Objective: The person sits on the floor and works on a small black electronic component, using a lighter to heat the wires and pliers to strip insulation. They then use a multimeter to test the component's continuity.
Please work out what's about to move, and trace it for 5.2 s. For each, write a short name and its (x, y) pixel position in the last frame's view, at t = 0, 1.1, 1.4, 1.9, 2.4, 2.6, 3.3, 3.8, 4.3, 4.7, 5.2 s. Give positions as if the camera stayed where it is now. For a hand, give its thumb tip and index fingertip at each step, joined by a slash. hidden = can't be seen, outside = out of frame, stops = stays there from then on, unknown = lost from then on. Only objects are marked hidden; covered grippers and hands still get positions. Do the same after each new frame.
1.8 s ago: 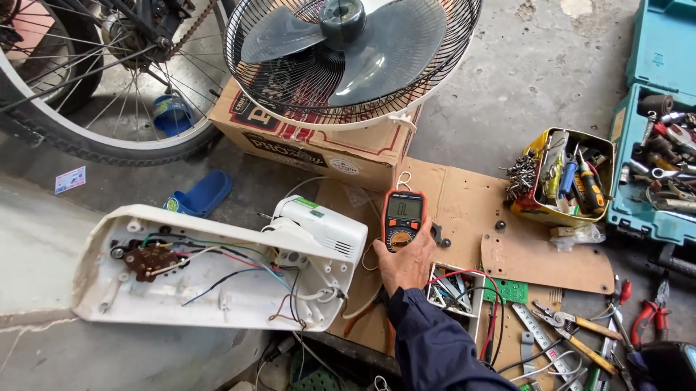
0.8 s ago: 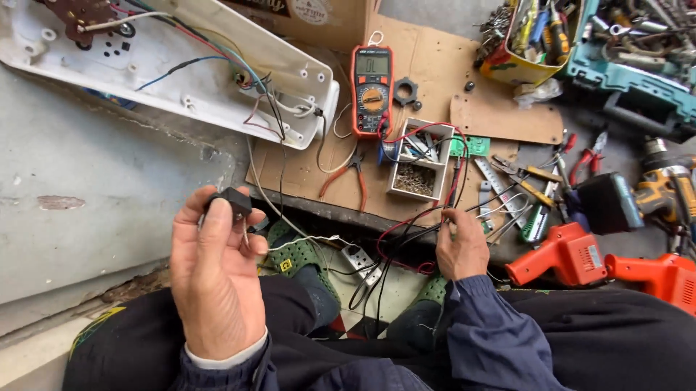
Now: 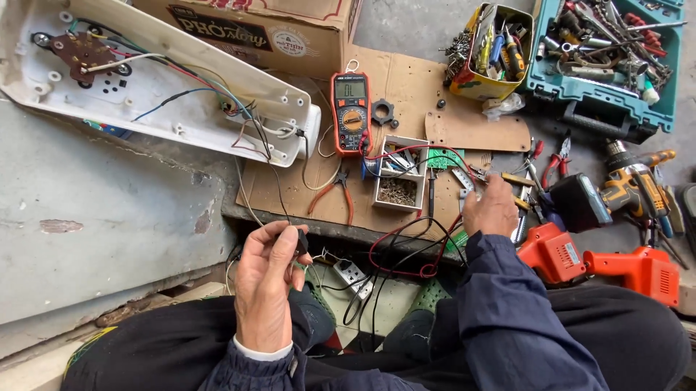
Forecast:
small black capacitor with wire leads: (298, 242) (331, 226) (333, 228) (333, 228) (330, 225) (329, 226) (328, 226) (343, 232) (345, 233) stops
red multimeter probe: (420, 209) (425, 190) (432, 188) (423, 238) (357, 260) (356, 262) (356, 270) (361, 275) (364, 278) (362, 277) (363, 288)
black multimeter probe: (431, 201) (433, 194) (438, 196) (436, 245) (379, 273) (379, 274) (384, 268) (365, 248) (365, 250) (366, 249) (382, 238)
left hand: (290, 234)/(288, 229) (322, 239)/(324, 215) (320, 238)/(326, 215) (317, 234)/(325, 213) (317, 235)/(323, 218) (317, 235)/(322, 218) (331, 242)/(322, 218) (344, 249)/(338, 223) stops
right hand: (472, 191)/(479, 185) (428, 204)/(434, 214) (430, 205)/(431, 209) (441, 257)/(439, 258) (376, 281)/(367, 256) (376, 282)/(367, 260) (384, 275)/(375, 251) (372, 252)/(362, 225) (370, 254)/(360, 228) (370, 254)/(361, 229) (377, 246)/(371, 226)

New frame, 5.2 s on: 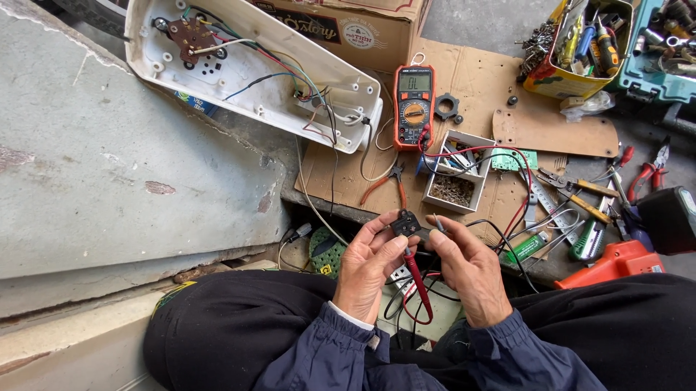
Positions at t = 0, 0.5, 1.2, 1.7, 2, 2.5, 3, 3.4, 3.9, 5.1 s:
small black capacitor with wire leads: (405, 225) (405, 222) (406, 224) (410, 230) (408, 230) (404, 225) (407, 224) (407, 225) (405, 223) (380, 218)
red multimeter probe: (416, 278) (411, 271) (413, 272) (415, 278) (408, 278) (409, 270) (411, 268) (410, 267) (407, 268) (503, 213)
black multimeter probe: (442, 230) (429, 239) (434, 237) (432, 246) (430, 263) (441, 237) (428, 251) (425, 250) (434, 250) (508, 227)
left hand: (404, 240)/(399, 216) (403, 237)/(398, 212) (401, 236)/(399, 212) (404, 240)/(403, 215) (403, 239)/(402, 214) (400, 237)/(397, 213) (401, 238)/(398, 215) (400, 238)/(396, 215) (401, 237)/(397, 214) (377, 225)/(371, 218)
right hand: (434, 238)/(427, 218) (419, 240)/(412, 235) (418, 242)/(417, 243) (421, 253)/(420, 254) (417, 263)/(416, 265) (443, 241)/(425, 226) (426, 244)/(417, 222) (425, 244)/(415, 219) (425, 241)/(413, 219) (497, 220)/(532, 196)

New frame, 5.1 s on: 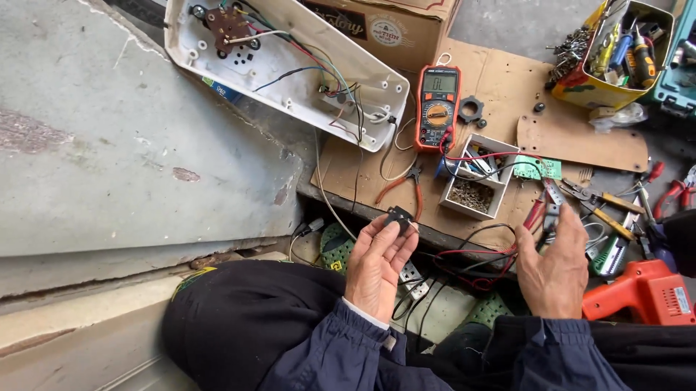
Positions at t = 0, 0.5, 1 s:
left hand: (395, 227)/(389, 218) (403, 243)/(397, 217) (400, 239)/(395, 219)
right hand: (517, 230)/(555, 208) (424, 246)/(413, 233) (420, 246)/(412, 240)

